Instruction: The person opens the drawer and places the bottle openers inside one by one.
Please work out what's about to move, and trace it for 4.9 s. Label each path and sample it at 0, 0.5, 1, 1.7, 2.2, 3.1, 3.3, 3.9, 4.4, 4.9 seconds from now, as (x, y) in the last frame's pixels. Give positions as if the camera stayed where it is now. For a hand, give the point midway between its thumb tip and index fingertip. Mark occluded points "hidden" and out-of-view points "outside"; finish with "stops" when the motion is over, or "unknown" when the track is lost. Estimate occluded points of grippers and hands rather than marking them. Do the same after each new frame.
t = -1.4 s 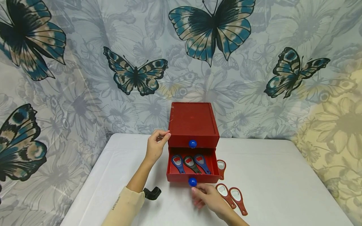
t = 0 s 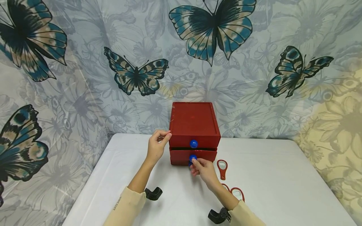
red drawer with blue knob: (191, 164) (191, 164) (191, 164) (192, 161) (192, 170) (191, 180) stops
right hand: (196, 163) (196, 159) (199, 164) (196, 169) (196, 179) (195, 197) (195, 197) (200, 199) (223, 194) (243, 192)

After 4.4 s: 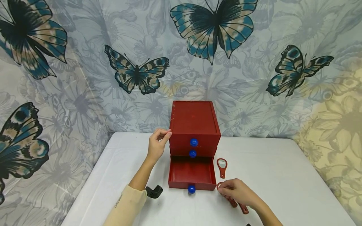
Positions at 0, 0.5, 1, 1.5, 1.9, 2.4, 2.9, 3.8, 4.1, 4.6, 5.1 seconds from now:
red bottle opener: (243, 208) (243, 208) (238, 197) (239, 195) (239, 195) (239, 195) (241, 192) (218, 171) (206, 168) (195, 167) (185, 171)
right hand: (223, 192) (243, 191) (247, 201) (248, 201) (248, 201) (247, 201) (249, 196) (225, 176) (213, 172) (202, 171) (191, 174)

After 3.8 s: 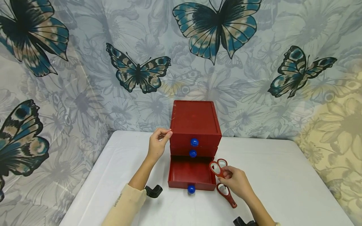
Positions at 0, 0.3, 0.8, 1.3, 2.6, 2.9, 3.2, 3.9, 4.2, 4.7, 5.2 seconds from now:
red bottle opener: (219, 172) (207, 169) (196, 167) (185, 171) (182, 173) stops
right hand: (225, 176) (214, 173) (202, 171) (192, 174) (221, 174) (234, 178) (239, 188) (235, 199) stops

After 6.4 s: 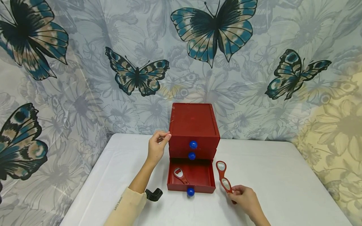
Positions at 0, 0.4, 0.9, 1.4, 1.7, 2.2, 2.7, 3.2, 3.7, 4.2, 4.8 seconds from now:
red bottle opener: (228, 190) (226, 186) (218, 178) (205, 173) (198, 173) (194, 172) (192, 171) stops
right hand: (234, 195) (233, 190) (225, 183) (212, 178) (205, 177) (201, 176) (199, 177) (196, 173) (205, 171) (220, 167) (229, 170)

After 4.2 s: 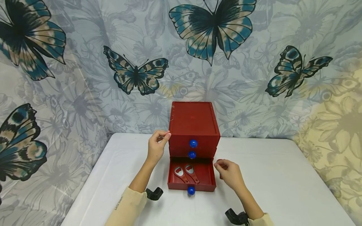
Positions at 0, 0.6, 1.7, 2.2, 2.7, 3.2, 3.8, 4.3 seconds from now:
red bottle opener: (222, 167) (222, 168) (223, 167) (223, 170) (226, 172) (223, 172) (210, 172) (204, 169)
right hand: (220, 165) (229, 169) (231, 175) (230, 175) (233, 177) (231, 177) (218, 176) (212, 173)

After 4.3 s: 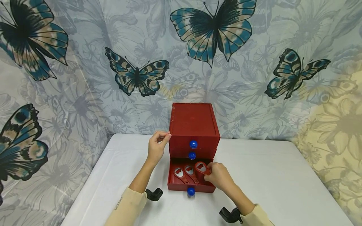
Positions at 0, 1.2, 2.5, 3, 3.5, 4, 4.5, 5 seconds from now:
right hand: (211, 174) (207, 173) (210, 176) (213, 189) (204, 197) (195, 196) (194, 194) (195, 183)

